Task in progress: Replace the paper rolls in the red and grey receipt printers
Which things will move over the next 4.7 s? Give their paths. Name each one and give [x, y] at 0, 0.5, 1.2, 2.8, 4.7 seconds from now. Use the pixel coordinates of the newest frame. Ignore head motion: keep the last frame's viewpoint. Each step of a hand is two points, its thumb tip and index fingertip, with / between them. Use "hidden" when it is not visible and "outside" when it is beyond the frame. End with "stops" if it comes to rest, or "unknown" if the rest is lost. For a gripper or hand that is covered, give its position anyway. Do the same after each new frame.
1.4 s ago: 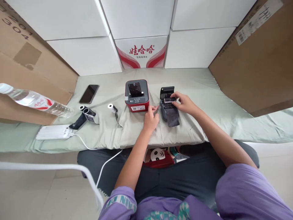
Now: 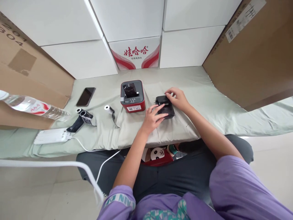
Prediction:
left hand: [163, 117]/[168, 114] [159, 110]/[158, 102] [157, 110]/[159, 103] [123, 100]/[121, 96] [90, 107]/[84, 106]
right hand: [166, 94]/[164, 95] [166, 103]/[162, 96] [166, 105]/[163, 96] [176, 93]/[176, 94] [174, 95]/[174, 94]

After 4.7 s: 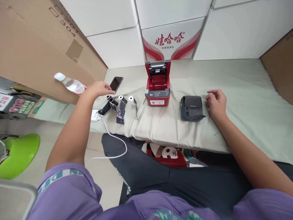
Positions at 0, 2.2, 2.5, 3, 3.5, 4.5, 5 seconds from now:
black paper roll with white core: [109, 98] [152, 74] [157, 84] [158, 84] [160, 81] [135, 73] [155, 83]
left hand: [117, 95]/[112, 94] [148, 80]/[152, 74] [156, 87]/[160, 82] [155, 87]/[160, 83] [159, 82]/[160, 77] [137, 62]/[147, 62] [156, 84]/[159, 81]

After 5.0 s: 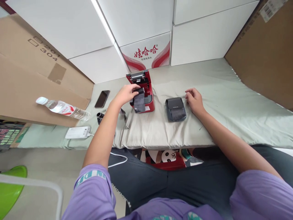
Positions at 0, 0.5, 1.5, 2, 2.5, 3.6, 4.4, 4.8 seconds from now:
black paper roll with white core: [138, 92] [141, 94] [142, 96] hidden hidden hidden hidden hidden
left hand: [139, 93]/[142, 89] [143, 92]/[144, 93] [142, 74]/[142, 73] unknown
right hand: [186, 93]/[186, 93] [186, 94]/[185, 93] [186, 94]/[185, 93] [186, 94]/[185, 93] [186, 94]/[185, 93] [184, 95]/[181, 94] [185, 101]/[182, 99] [184, 105]/[182, 99]

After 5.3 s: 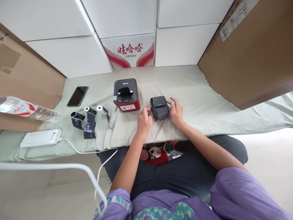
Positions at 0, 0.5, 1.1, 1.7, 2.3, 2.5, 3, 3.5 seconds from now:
white-ended paper roll with long grey tail: hidden [157, 103] [158, 100] [163, 101] [163, 102] [163, 101] stops
left hand: [148, 117]/[151, 112] [148, 117]/[150, 112] [172, 153]/[175, 154] [164, 149]/[169, 149] stops
right hand: [172, 102]/[169, 97] [168, 93]/[163, 90] [159, 103]/[160, 100] [167, 101]/[165, 99] [162, 104]/[163, 100] [164, 103]/[163, 100] [165, 101]/[165, 98] [165, 102]/[163, 100]

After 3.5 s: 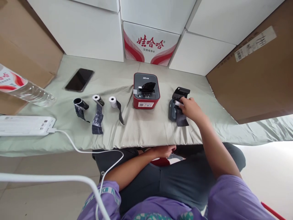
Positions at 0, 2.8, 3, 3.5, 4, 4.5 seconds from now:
white-ended paper roll with long grey tail: [179, 103] [107, 106] stops
dark paper roll with scuffed tail: [98, 100] [186, 135] [194, 129] [181, 101] [179, 103] [179, 105]
right hand: [181, 106]/[178, 103] [190, 133]/[180, 126] [201, 126]/[187, 119] [178, 101]/[183, 101] [176, 101]/[179, 100] [188, 101]/[183, 94]

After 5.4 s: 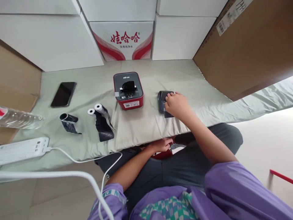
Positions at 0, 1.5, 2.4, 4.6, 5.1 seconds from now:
white-ended paper roll with long grey tail: [93, 114] [93, 114] [93, 114] [92, 112] [142, 116]
black paper roll with white core: hidden [129, 89] [131, 87] [81, 118] [81, 118]
right hand: [168, 102]/[167, 102] [130, 86]/[126, 86] [129, 88]/[128, 89] [94, 113]/[91, 113] [141, 120]/[145, 110]

